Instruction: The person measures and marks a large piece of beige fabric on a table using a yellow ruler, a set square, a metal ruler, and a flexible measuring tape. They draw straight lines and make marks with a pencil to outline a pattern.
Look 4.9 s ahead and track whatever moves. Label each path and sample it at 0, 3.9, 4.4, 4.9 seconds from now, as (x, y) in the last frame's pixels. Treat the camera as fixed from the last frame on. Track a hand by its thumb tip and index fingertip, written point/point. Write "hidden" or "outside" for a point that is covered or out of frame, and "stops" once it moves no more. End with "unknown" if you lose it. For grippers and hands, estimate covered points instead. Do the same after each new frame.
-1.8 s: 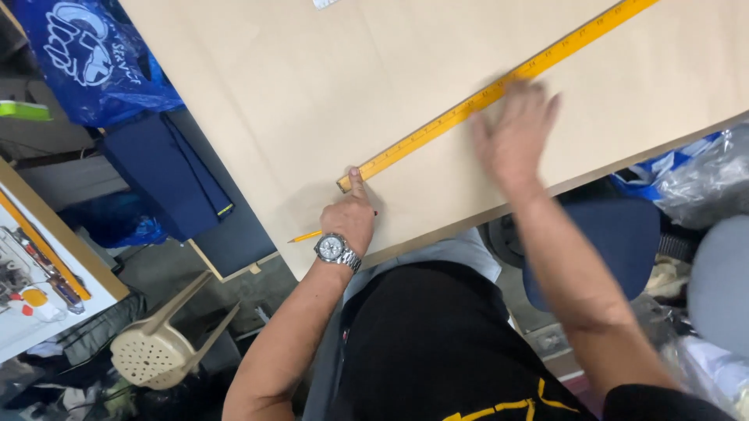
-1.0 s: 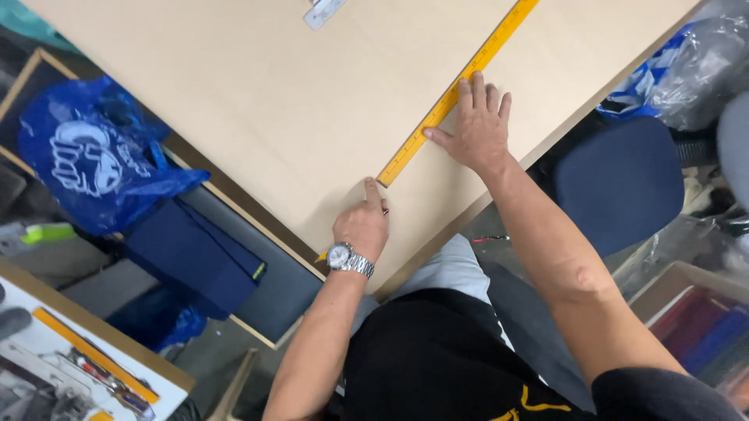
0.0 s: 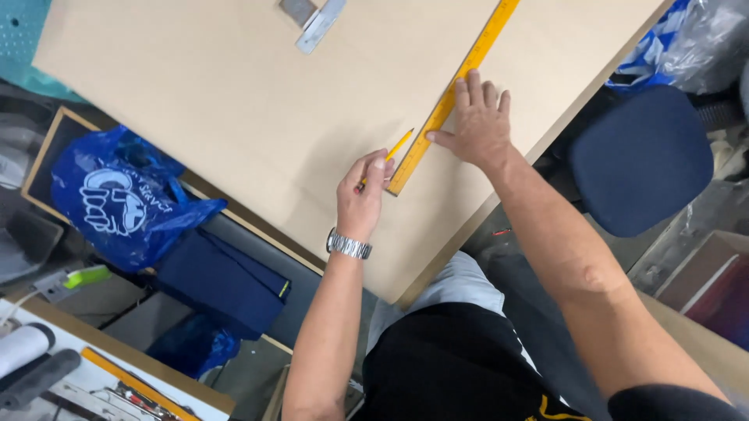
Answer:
yellow pencil: (387, 158) hidden hidden (180, 417)

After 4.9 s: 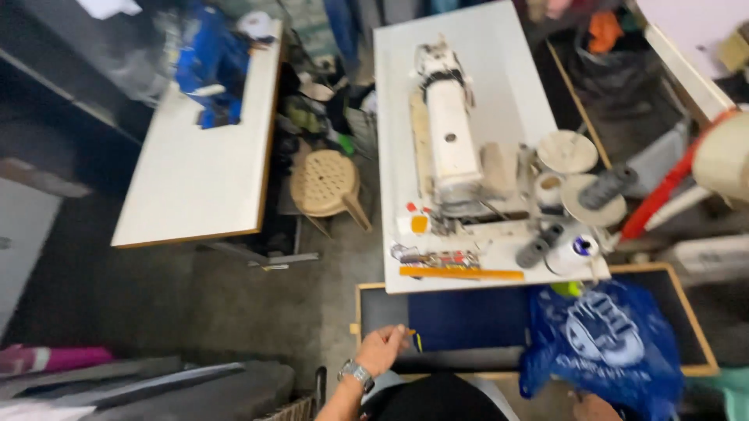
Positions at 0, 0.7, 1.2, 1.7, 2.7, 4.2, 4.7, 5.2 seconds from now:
yellow pencil: (417, 340) (400, 417) outside outside outside outside outside outside
left hand: (402, 329)/(408, 342) (370, 347)/(380, 344) outside outside outside outside stops
right hand: (569, 394)/(580, 409) outside outside outside outside outside outside outside

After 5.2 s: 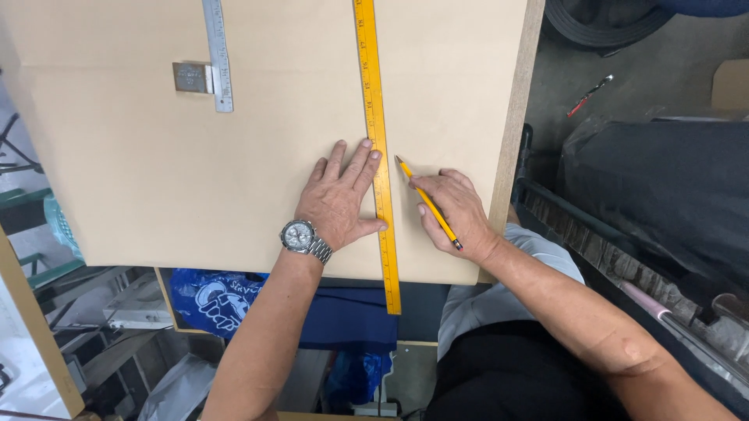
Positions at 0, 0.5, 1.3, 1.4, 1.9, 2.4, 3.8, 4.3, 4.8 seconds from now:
long yellow ruler: (378, 150) (377, 139) (376, 123) (376, 122) (376, 114) (377, 138) (381, 164) (380, 131) outside
yellow pencil: (428, 202) (428, 203) (428, 202) (428, 202) (428, 203) (427, 203) (418, 210) (498, 315) (528, 134)
left hand: (386, 228)/(375, 157) (386, 222)/(375, 150) (383, 214)/(374, 142) (384, 213)/(374, 142) (384, 213)/(373, 141) (384, 214)/(373, 142) (387, 213)/(376, 143) (387, 214)/(378, 136) (387, 161)/(373, 138)
right hand: (418, 207)/(410, 181) (417, 209)/(409, 182) (418, 207)/(410, 180) (418, 207)/(409, 180) (418, 207)/(409, 179) (417, 208)/(409, 180) (410, 214)/(401, 193) (486, 323)/(462, 296) (520, 140)/(496, 127)

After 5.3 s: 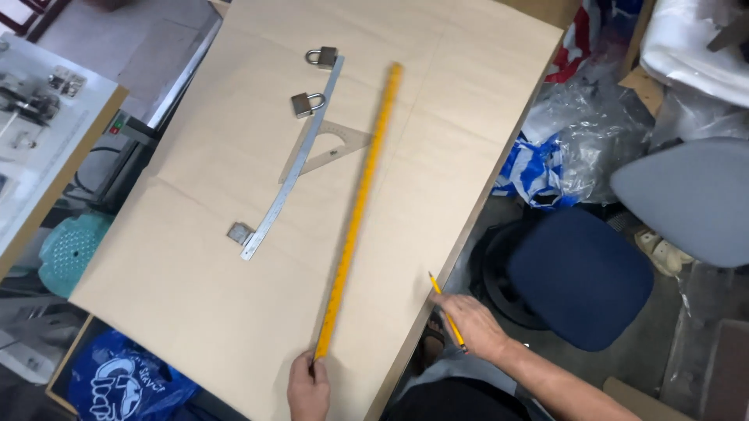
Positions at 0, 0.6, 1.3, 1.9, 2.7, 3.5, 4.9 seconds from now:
long yellow ruler: (357, 210) (277, 208) (238, 166) stops
yellow pencil: (448, 313) (457, 212) (413, 147) (415, 155) (489, 27) (494, 85) (467, 26)
curved metal ruler: (301, 161) (301, 161) (301, 161) (301, 161) (376, 128) (364, 144) (355, 126)
clear triangular set square: (324, 146) (324, 146) (324, 146) (324, 146) (416, 107) (445, 78) (449, 83)
left hand: (317, 361)/(312, 353) (277, 270)/(268, 269) (301, 254)/(273, 270) (313, 235)/(285, 241) (454, 123)/(425, 117) (364, 147)/(353, 138) (358, 162)/(335, 163)
right hand: (445, 314)/(433, 300) (449, 222)/(443, 210) (410, 164)/(400, 141) (409, 173)/(399, 149) (478, 43)/(473, 20) (487, 96)/(477, 76) (456, 47)/(453, 24)

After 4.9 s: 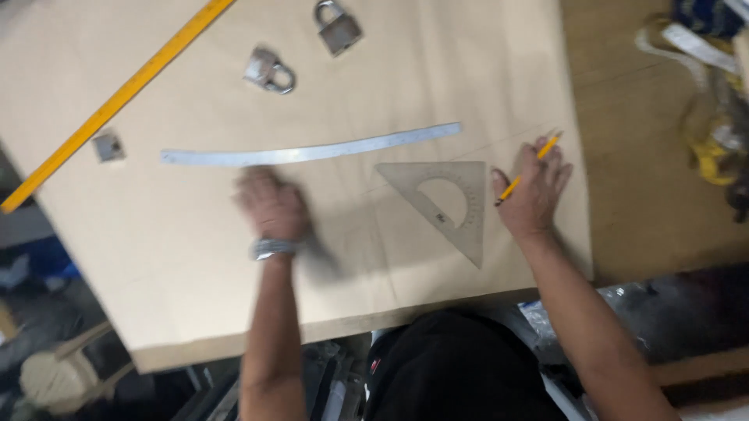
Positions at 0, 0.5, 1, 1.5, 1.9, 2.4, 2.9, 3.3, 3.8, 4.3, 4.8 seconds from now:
yellow pencil: (528, 170) (527, 174) (557, 192) (539, 184) (540, 181) (541, 180) (542, 179) (540, 181) (539, 180) (539, 180) (559, 174)
clear triangular set square: (445, 201) (460, 208) (486, 203) (474, 207) (484, 186) stops
left hand: (288, 188)/(262, 170) (454, 236)/(441, 192) (490, 226)/(457, 181) (477, 228)/(453, 189) (506, 207)/(477, 165) (523, 205)/(501, 160) stops
right hand: (493, 175)/(521, 148) (505, 175)/(521, 150) (534, 198)/(543, 170) (518, 195)/(521, 170) (517, 196)/(519, 167) (517, 193)/(518, 166) (519, 190)/(517, 165) (519, 192)/(517, 167) (519, 193)/(517, 168) (520, 192)/(516, 168) (552, 179)/(539, 153)

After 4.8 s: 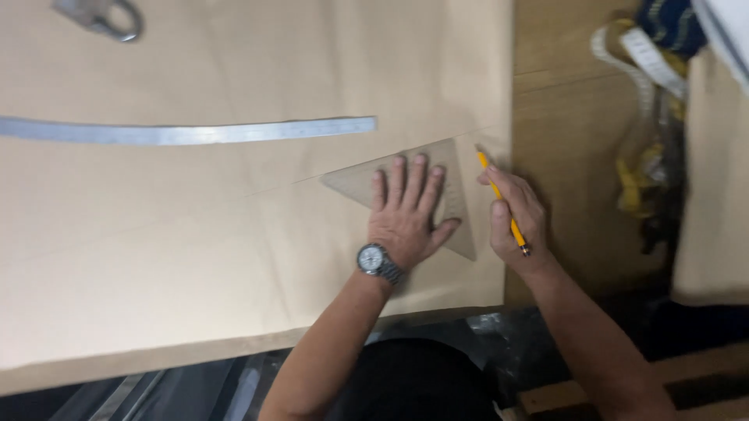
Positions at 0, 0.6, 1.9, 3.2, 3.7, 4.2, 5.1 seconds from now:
yellow pencil: (502, 200) (494, 189) (537, 301) (471, 206) (491, 178) (493, 177) (535, 160)
clear triangular set square: (417, 192) (415, 192) (391, 201) (394, 109) (412, 112) stops
left hand: (458, 223)/(441, 167) (458, 223)/(441, 167) (419, 219)/(397, 173) (402, 176)/(401, 107) (450, 172)/(429, 93) stops
right hand: (494, 206)/(483, 170) (490, 196)/(479, 167) (528, 301)/(515, 273) (437, 221)/(466, 182) (456, 193)/(484, 155) (469, 186)/(486, 157) (531, 164)/(531, 133)

